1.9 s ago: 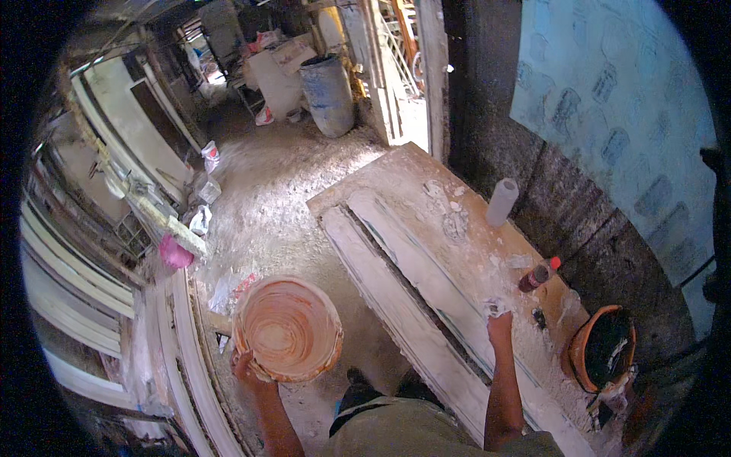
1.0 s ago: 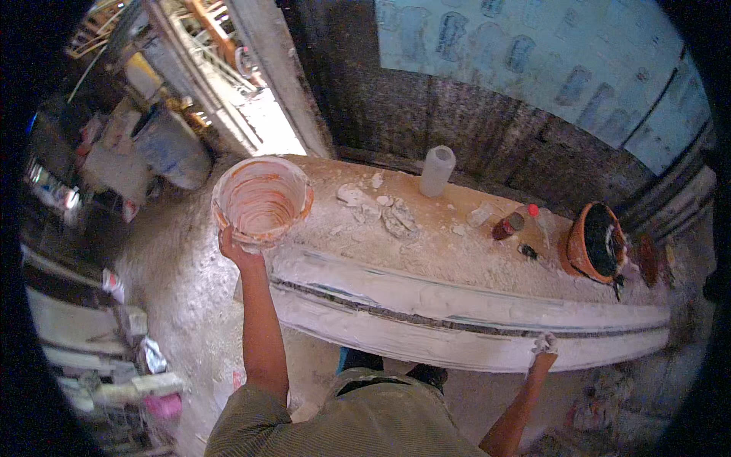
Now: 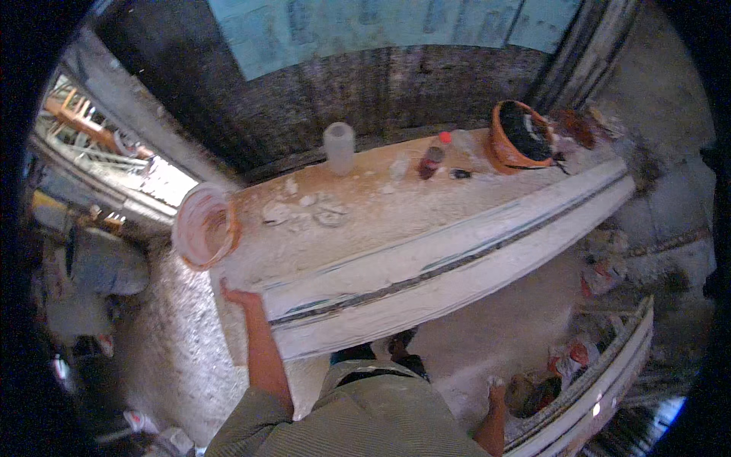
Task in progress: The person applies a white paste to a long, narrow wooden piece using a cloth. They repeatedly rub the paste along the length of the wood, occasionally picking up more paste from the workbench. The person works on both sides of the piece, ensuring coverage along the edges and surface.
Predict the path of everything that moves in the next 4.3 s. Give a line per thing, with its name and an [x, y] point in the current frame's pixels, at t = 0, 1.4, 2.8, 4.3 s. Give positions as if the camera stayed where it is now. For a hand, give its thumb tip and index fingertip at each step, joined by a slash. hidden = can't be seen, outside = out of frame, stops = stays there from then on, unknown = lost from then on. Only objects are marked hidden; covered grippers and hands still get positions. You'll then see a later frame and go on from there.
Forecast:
long clear plastic profile scraper: [284, 214] [313, 215] [480, 356] [519, 394]
left hand: [222, 281]/[222, 270] [301, 222]/[294, 215] [471, 340]/[472, 333] [517, 380]/[518, 375]
right hand: [487, 378]/[493, 375] [466, 321]/[474, 309] [484, 368]/[485, 362] [533, 412]/[535, 406]

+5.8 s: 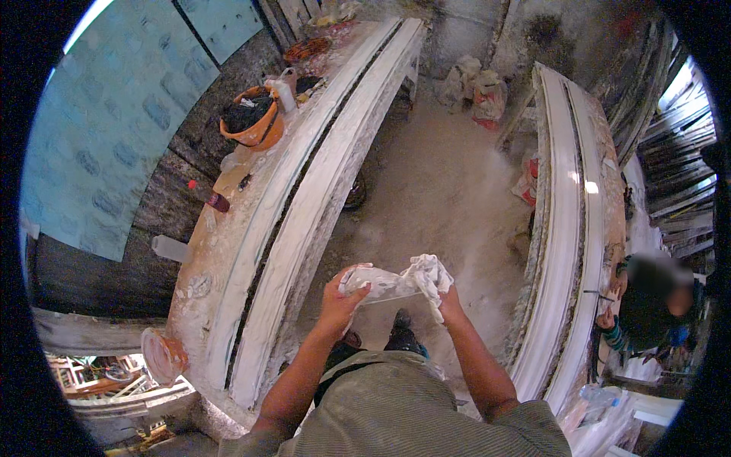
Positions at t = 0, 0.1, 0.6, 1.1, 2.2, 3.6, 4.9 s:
long clear plastic profile scraper: [383, 286] [380, 288] [366, 325] [342, 342] [303, 308] [316, 312] [346, 322]
left hand: [374, 285]/[371, 266] [362, 289]/[359, 272] [346, 322]/[351, 306] [324, 336]/[332, 321] [285, 308]/[289, 290] [299, 312]/[303, 293] [318, 309]/[324, 294]
right hand: [419, 276]/[417, 266] [420, 278]/[419, 268] [417, 338]/[419, 325] [443, 415]/[454, 409] [347, 291]/[359, 280] [354, 294]/[356, 288] [409, 330]/[412, 317]

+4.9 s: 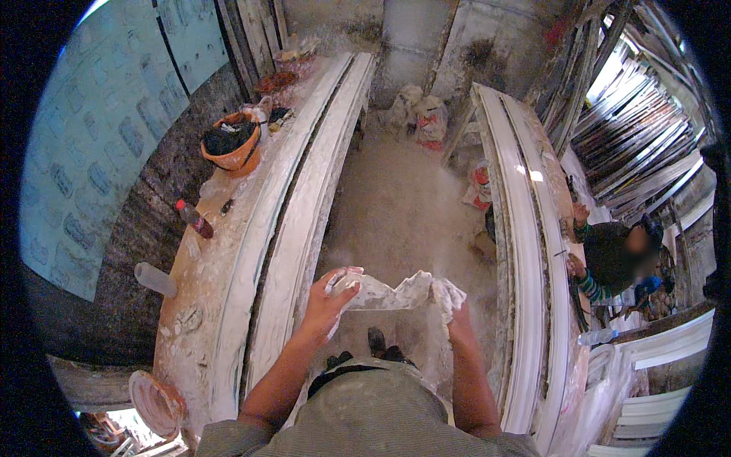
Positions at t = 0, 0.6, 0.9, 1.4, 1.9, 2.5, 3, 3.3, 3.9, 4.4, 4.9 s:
long clear plastic profile scraper: [386, 294] [355, 288] [351, 299] [331, 298] [297, 329] [189, 433] [184, 434] [192, 426] [181, 368] [176, 351] [176, 351]
left hand: [359, 287]/[359, 273] [353, 299]/[360, 284] [345, 308]/[349, 289] [329, 300]/[314, 299] [303, 325]/[296, 330] [221, 425]/[217, 432] [218, 427]/[208, 430] [205, 418]/[209, 419] [176, 370]/[181, 362] [183, 361]/[181, 374] [222, 351]/[202, 350]
right hand: [434, 295]/[432, 286] [370, 322]/[365, 311] [374, 282]/[373, 257] [348, 290]/[344, 276] [320, 300]/[316, 292] [193, 347]/[195, 345] [189, 357]/[171, 351] [234, 344]/[224, 336] [463, 347]/[464, 344] [479, 376]/[484, 375] [462, 330]/[465, 327]

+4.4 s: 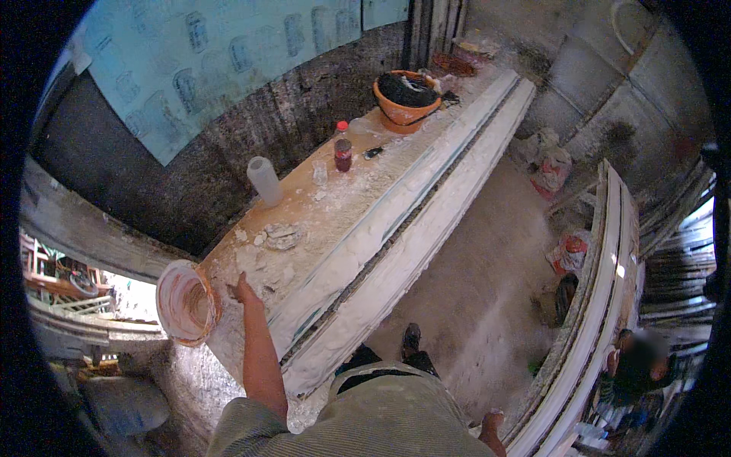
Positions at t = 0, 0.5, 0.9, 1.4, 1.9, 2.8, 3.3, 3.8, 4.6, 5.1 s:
small clear plastic profile scraper: [320, 174] [320, 174] [320, 174] [320, 174] [320, 174] [318, 173] [340, 208] [328, 218] [405, 206] [471, 289]
left hand: [242, 271]/[229, 281] [308, 286]/[284, 274] [300, 283]/[279, 271] [372, 240]/[354, 232] [386, 226]/[370, 218] [322, 182]/[310, 183] [336, 203]/[332, 208] [347, 219]/[319, 220] [398, 220]/[381, 226] [459, 300]/[441, 315]
right hand: [488, 414]/[491, 415] [507, 367]/[511, 366] [497, 385]/[500, 385] [511, 334]/[512, 331] [519, 310]/[521, 308] [531, 281]/[530, 279] [472, 167]/[466, 158] [471, 175]/[466, 171] [433, 184]/[420, 178] [440, 264]/[428, 263]

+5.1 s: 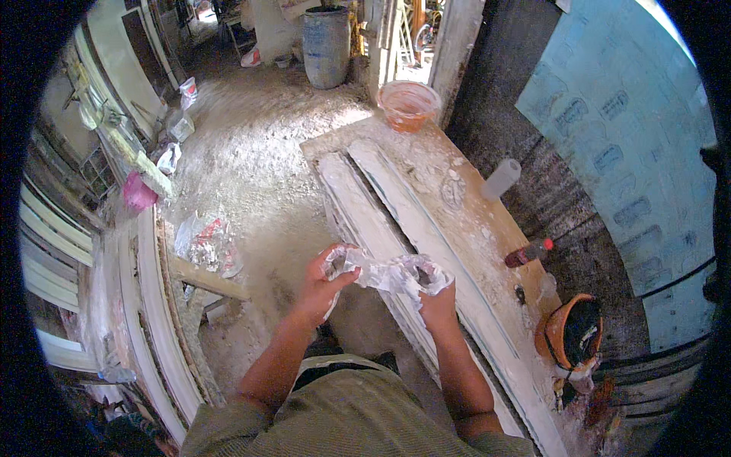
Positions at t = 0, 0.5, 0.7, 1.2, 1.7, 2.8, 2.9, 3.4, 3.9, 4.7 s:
small clear plastic profile scraper: [368, 272] [255, 211] [237, 204] [197, 203] [219, 217] [235, 220] [232, 220] [256, 232] [271, 256] [275, 242]
left hand: [359, 271]/[352, 249] [286, 230]/[278, 214] [271, 223]/[262, 209] [240, 219]/[227, 211] [254, 237]/[237, 226] [243, 243]/[225, 233] [242, 241]/[222, 228] [273, 253]/[254, 235] [280, 273]/[250, 268] [286, 260]/[274, 249]
right hand: [401, 279]/[406, 268] [315, 229]/[318, 222] [299, 224]/[299, 211] [262, 204]/[263, 196] [266, 215]/[267, 209] [285, 243]/[290, 231] [279, 237]/[281, 225] [444, 231]/[439, 231] [468, 227]/[475, 231] [389, 196]/[391, 185]

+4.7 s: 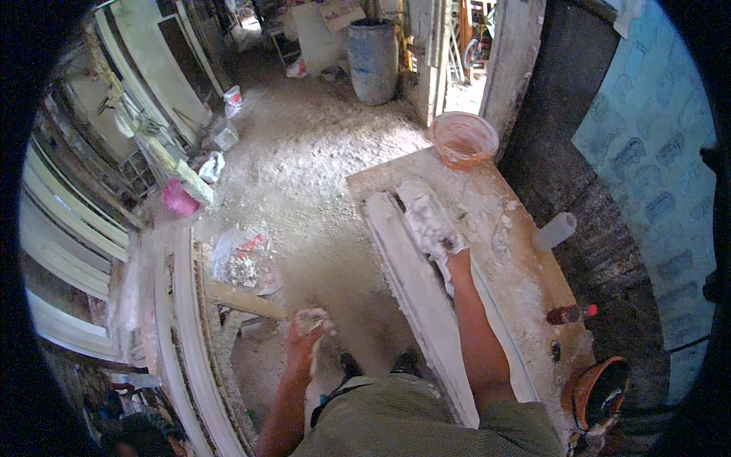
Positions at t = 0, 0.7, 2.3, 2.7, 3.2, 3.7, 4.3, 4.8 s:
small clear plastic profile scraper: [314, 321] [300, 294] [265, 314] [270, 330] [263, 301] [242, 285] [268, 281] [287, 240]
left hand: [325, 325]/[313, 309] [286, 291]/[282, 276] [258, 311]/[269, 303] [260, 329]/[272, 323] [252, 320]/[258, 309] [237, 306]/[237, 293] [260, 299]/[259, 289] [285, 251]/[280, 247]
right hand: [438, 249]/[441, 237] [335, 289]/[336, 279] [273, 287]/[272, 269] [272, 315]/[265, 307] [291, 300]/[290, 286] [249, 306]/[254, 293] [279, 303]/[290, 289] [378, 257]/[387, 252]

